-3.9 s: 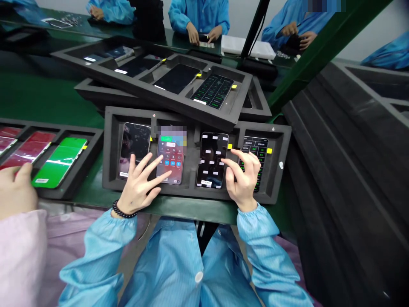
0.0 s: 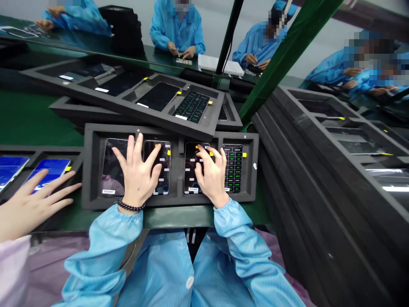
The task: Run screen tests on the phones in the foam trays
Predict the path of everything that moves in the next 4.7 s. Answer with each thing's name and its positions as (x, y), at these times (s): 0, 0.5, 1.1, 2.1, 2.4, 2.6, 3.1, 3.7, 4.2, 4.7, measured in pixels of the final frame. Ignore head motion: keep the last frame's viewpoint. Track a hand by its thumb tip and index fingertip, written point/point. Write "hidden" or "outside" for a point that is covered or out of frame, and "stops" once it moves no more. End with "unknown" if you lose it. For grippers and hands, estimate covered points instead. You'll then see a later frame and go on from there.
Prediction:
left hand: (160, 164)/(162, 146) (148, 175)/(151, 152) (154, 179)/(156, 159) (149, 191)/(152, 170) (155, 191)/(157, 170) (153, 191)/(157, 170) (153, 189)/(156, 169) (162, 191)/(165, 170) (142, 202)/(146, 177) (146, 200)/(148, 179)
right hand: (201, 163)/(196, 155) (208, 173)/(203, 167) (202, 176)/(196, 171) (200, 185)/(194, 182) (204, 185)/(198, 182) (201, 185)/(195, 182) (191, 184)/(185, 180) (202, 185)/(197, 181) (203, 192)/(197, 190) (195, 193)/(190, 191)

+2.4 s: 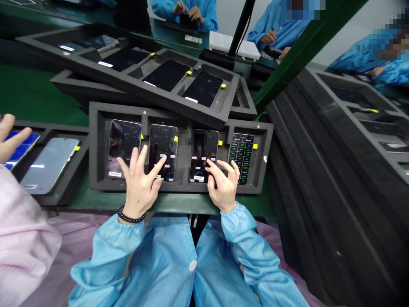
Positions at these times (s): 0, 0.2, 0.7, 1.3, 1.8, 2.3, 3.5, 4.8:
left hand: (161, 177)/(164, 156) (159, 177)/(164, 156) (159, 175)/(163, 155) (168, 177)/(172, 157) (149, 187)/(153, 162) (153, 185)/(155, 165) (155, 201)/(153, 176) (158, 176)/(139, 137)
right hand: (211, 175)/(205, 171) (208, 175)/(202, 171) (198, 173)/(192, 169) (209, 174)/(204, 170) (210, 181)/(203, 179) (201, 182)/(196, 179) (198, 193)/(188, 184) (210, 175)/(209, 153)

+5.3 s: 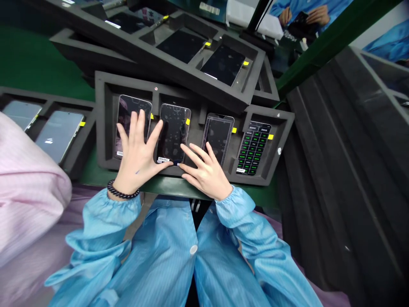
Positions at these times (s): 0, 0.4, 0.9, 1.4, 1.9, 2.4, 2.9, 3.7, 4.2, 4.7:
left hand: (175, 159)/(160, 120) (143, 150)/(128, 126) (145, 157)/(154, 144) (162, 158)/(162, 137) (165, 159)/(165, 139) (179, 135)/(183, 114) (159, 147)/(162, 127) (147, 154)/(149, 137) (192, 131)/(197, 114) (171, 129)/(172, 111)
right hand: (181, 176)/(180, 167) (169, 175)/(165, 164) (181, 174)/(178, 166) (225, 168)/(229, 151) (229, 168)/(229, 157) (213, 136)/(210, 122) (223, 136)/(222, 122) (230, 136)/(232, 122) (217, 134)/(217, 119) (231, 136)/(234, 123)

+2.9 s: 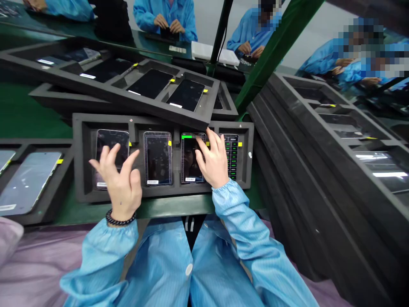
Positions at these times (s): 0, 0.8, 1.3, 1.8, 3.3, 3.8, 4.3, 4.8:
left hand: (136, 170)/(139, 151) (126, 179)/(128, 162) (167, 150)/(171, 135) (148, 151)/(148, 135) (123, 188)/(129, 167) (127, 187)/(134, 170) (123, 188)/(131, 171) (122, 187)/(128, 170)
right hand: (197, 150)/(195, 138) (203, 148)/(204, 137) (191, 149)/(190, 136) (204, 149)/(205, 137) (200, 158)/(197, 156) (183, 172)/(180, 163) (183, 187)/(182, 187) (207, 180)/(205, 184)

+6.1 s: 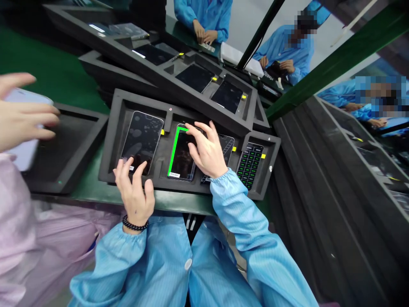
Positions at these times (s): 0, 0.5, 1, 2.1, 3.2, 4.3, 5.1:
right hand: (189, 143)/(182, 129) (204, 145)/(196, 135) (197, 175)/(189, 167) (196, 186)/(190, 186) (193, 185)/(189, 182) (171, 192)/(166, 188) (242, 160)/(239, 147)

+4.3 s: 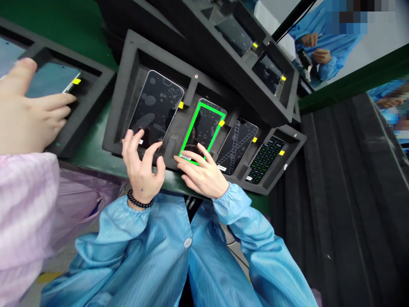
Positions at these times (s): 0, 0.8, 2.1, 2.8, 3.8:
right hand: (182, 175)/(176, 169) (265, 154)/(266, 140) (238, 164)/(231, 153) (239, 157)/(237, 138) (239, 185)/(232, 181)

